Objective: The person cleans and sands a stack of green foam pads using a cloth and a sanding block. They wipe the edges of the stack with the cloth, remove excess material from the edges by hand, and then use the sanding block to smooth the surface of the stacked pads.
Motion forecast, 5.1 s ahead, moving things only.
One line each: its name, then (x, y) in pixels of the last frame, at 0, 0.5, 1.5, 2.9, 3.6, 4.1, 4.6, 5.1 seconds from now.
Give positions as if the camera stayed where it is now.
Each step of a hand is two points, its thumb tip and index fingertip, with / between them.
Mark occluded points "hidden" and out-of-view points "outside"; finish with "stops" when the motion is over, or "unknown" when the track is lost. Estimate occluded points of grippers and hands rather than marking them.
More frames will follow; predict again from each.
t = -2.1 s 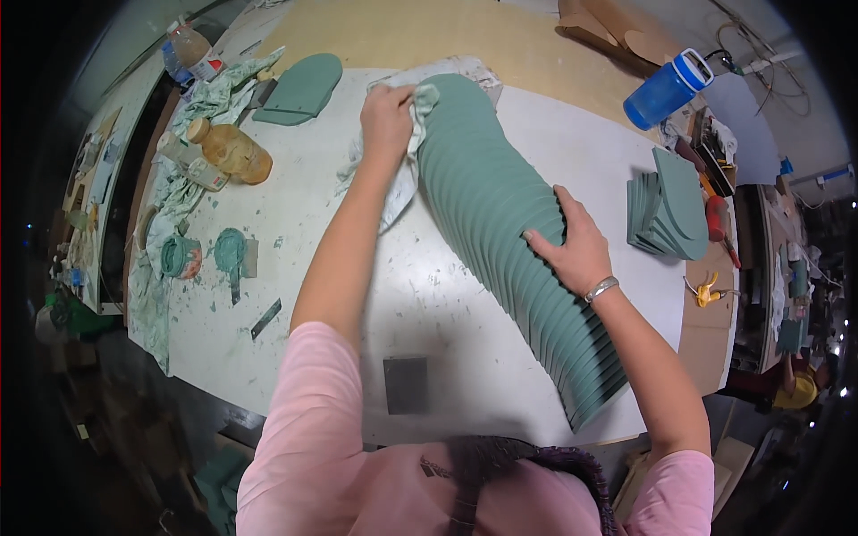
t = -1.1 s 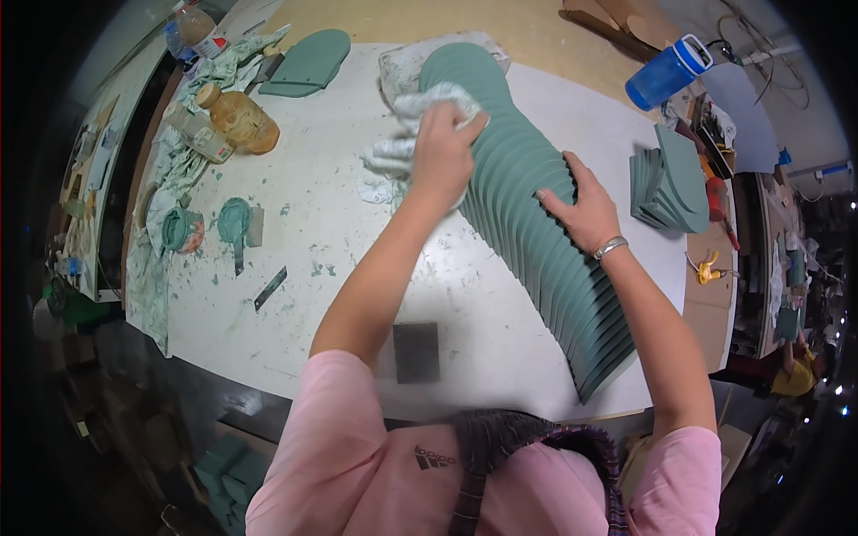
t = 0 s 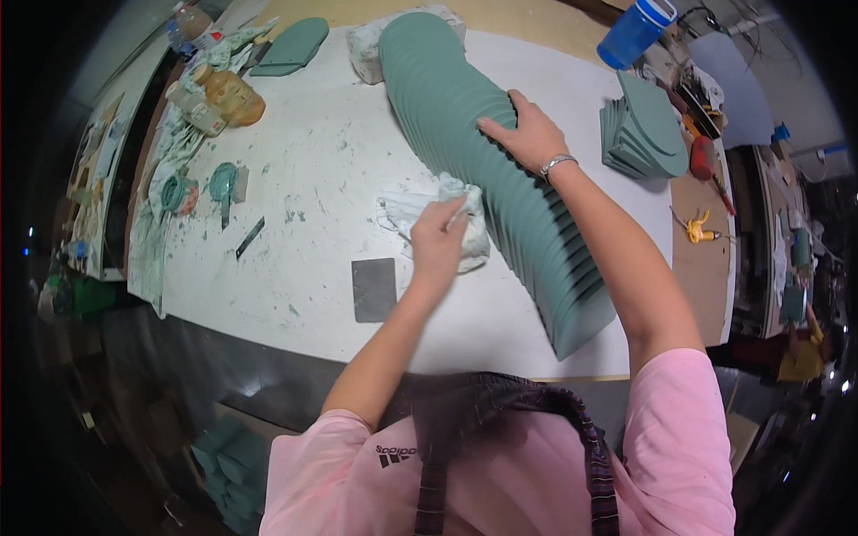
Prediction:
long stack of green pads: (489, 167) (503, 183) (499, 189) (501, 186) (483, 167) (473, 165) (487, 176) (487, 182)
stained white cloth: (432, 221) (429, 230) (478, 160) (440, 243) stops
thin blade coated in green putty: (225, 205) (225, 205) (225, 205) (225, 205) (225, 205) (213, 210) (538, 144) (542, 137)
left hand: (465, 222)/(467, 202) (512, 255)/(480, 227) (585, 175)/(587, 164) (560, 177)/(553, 169) (256, 198)/(254, 192) (212, 214)/(212, 216) (512, 140)/(505, 144) (521, 132)/(512, 134)
right hand: (482, 125)/(515, 95) (591, 193)/(569, 180) (570, 305)/(600, 230) (571, 303)/(606, 234) (581, 307)/(606, 236) stops

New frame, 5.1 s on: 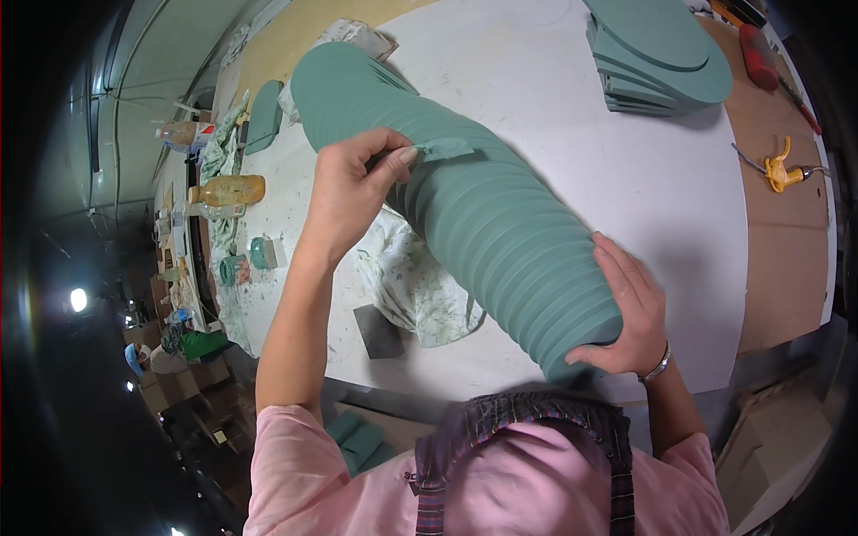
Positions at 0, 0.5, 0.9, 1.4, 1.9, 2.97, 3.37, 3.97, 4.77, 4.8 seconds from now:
long stack of green pads: (456, 194) (458, 192) (460, 191) (460, 189) (464, 191) (466, 194) (466, 195) (466, 196) (475, 213) (478, 213)
thin blade coated in green putty: (436, 149) (436, 137) (433, 134) (452, 145) (485, 179) (489, 178) (488, 176) (476, 167) (503, 257) (506, 259)
left hand: (415, 152)/(412, 157) (407, 140)/(403, 149) (406, 137)/(403, 146) (423, 146)/(416, 153) (458, 178)/(448, 173) (455, 173)/(450, 171) (454, 175)/(451, 171) (441, 169)/(435, 168) (475, 250)/(471, 244) (474, 251)/(470, 245)

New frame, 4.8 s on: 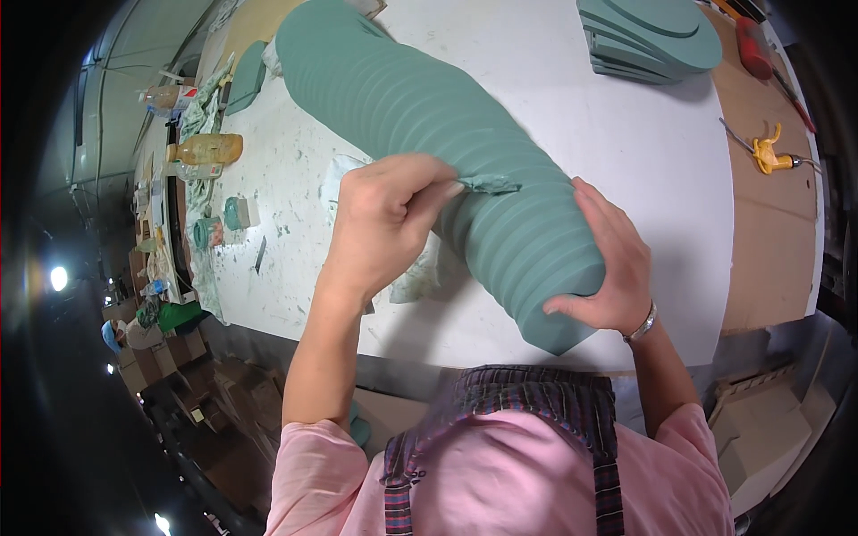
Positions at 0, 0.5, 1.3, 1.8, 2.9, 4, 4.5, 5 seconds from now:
long stack of green pads: (456, 154) (459, 152) (459, 154) (462, 164) (454, 154) (451, 145) (440, 113) (456, 96)
thin blade coated in green putty: (483, 184) (479, 187) (459, 166) (386, 221) (426, 209) (401, 194) (350, 182) (257, 210)
left hand: (449, 187)/(446, 180) (449, 193)/(444, 188) (433, 177)/(428, 177) (382, 246)/(384, 230) (415, 216)/(415, 211) (395, 208)/(400, 206) (360, 201)/(366, 198) (259, 225)/(262, 224)
right hand: (544, 304)/(581, 192) (543, 304)/(580, 191) (543, 298)/(581, 191) (554, 286)/(593, 187) (556, 279)/(602, 193) (555, 280)/(606, 197) (579, 279)/(620, 201) (607, 277)/(644, 209)

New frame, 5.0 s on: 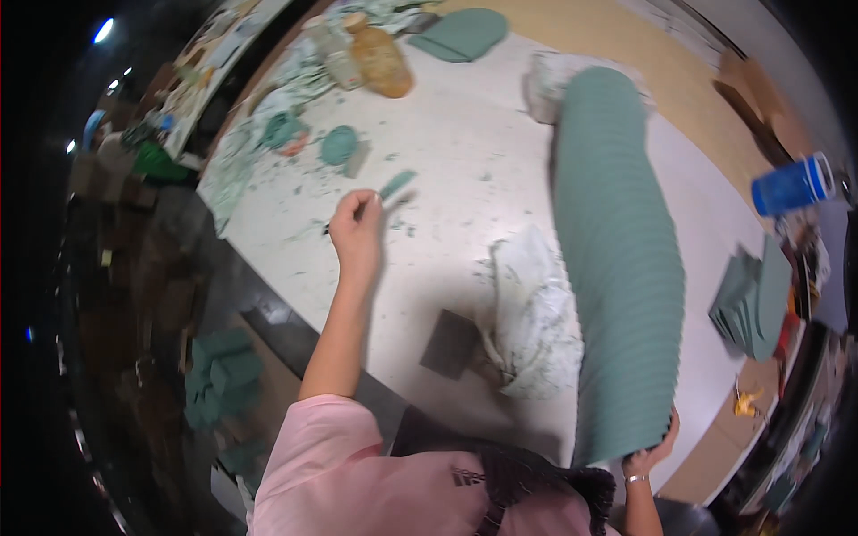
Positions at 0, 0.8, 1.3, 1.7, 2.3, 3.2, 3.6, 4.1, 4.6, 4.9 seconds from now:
long stack of green pads: (619, 248) (615, 262) (628, 303) (625, 317) (635, 332) (638, 342) (641, 338) (636, 335) (634, 340) (631, 342)
stained white cloth: (532, 315) (533, 312) (538, 218) (510, 258) (609, 352) (646, 327) (650, 325) (624, 307) (634, 371) (634, 365)
thin blade coated in green putty: (393, 186) (325, 172) stops
left hand: (376, 198)/(376, 199) (512, 330)/(542, 316) (508, 231)/(538, 224) (490, 259)/(510, 239) (592, 339)/(623, 325) (665, 329)/(671, 326) (656, 326)/(665, 324) (588, 354)/(625, 341) (627, 385)/(643, 379) (649, 375)/(653, 369)
right hand: (645, 442)/(670, 406) (639, 442)/(668, 404) (614, 421)/(657, 397) (606, 414)/(653, 389) (630, 424)/(666, 396) (621, 427)/(661, 397) (622, 427)/(661, 397) (624, 424)/(664, 396) stops

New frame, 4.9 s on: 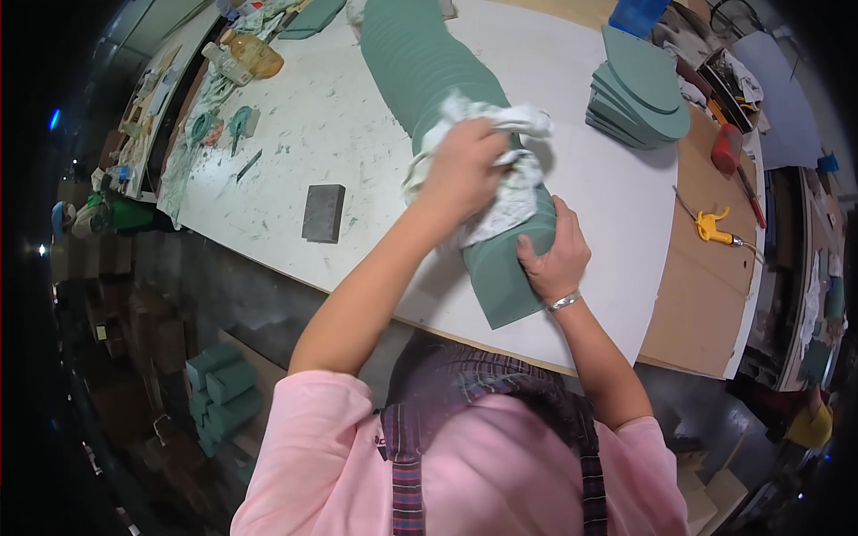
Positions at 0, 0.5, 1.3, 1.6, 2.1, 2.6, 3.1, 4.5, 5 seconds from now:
long stack of green pads: (466, 141) (468, 142) (470, 144) (468, 141) (459, 118) (463, 111) (450, 104) (459, 99) (451, 95)
stained white cloth: (485, 163) (433, 177) (443, 200) (369, 245) (346, 248) stops
left hand: (507, 167)/(503, 155) (464, 222)/(470, 207) (478, 251)/(483, 235) (342, 245)/(342, 230) (458, 179)/(425, 148) (375, 33)/(385, 37) (367, 44)/(395, 43) (441, 9)/(405, 11) (428, 0)/outside

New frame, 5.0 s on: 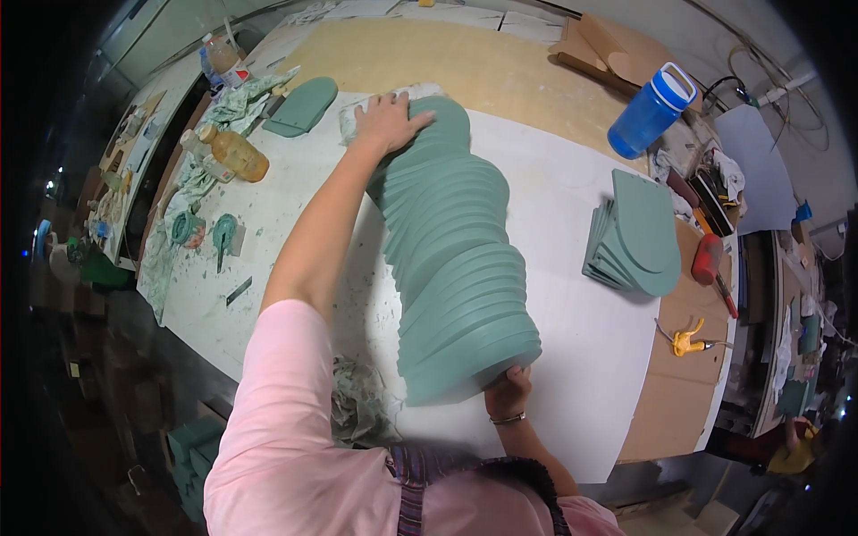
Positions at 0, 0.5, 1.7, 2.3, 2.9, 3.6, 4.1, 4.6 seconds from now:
long stack of green pads: (453, 248) (454, 246) (459, 259) (464, 258) (461, 264) (462, 262) (454, 241) (454, 244)
left hand: (431, 119)/(401, 104) (403, 238)/(413, 235) (440, 280)/(403, 242) (433, 257)/(407, 207) (421, 269)/(404, 244) (380, 265)/(383, 248) (383, 162)/(376, 163) (390, 173)/(377, 163)
right hand: (513, 365)/(511, 337) (513, 364)/(508, 341) (522, 273)/(533, 230) (533, 265)/(542, 239) (487, 250)/(493, 201) (540, 250)/(554, 217) (513, 172)/(503, 169) (453, 139)/(460, 131)

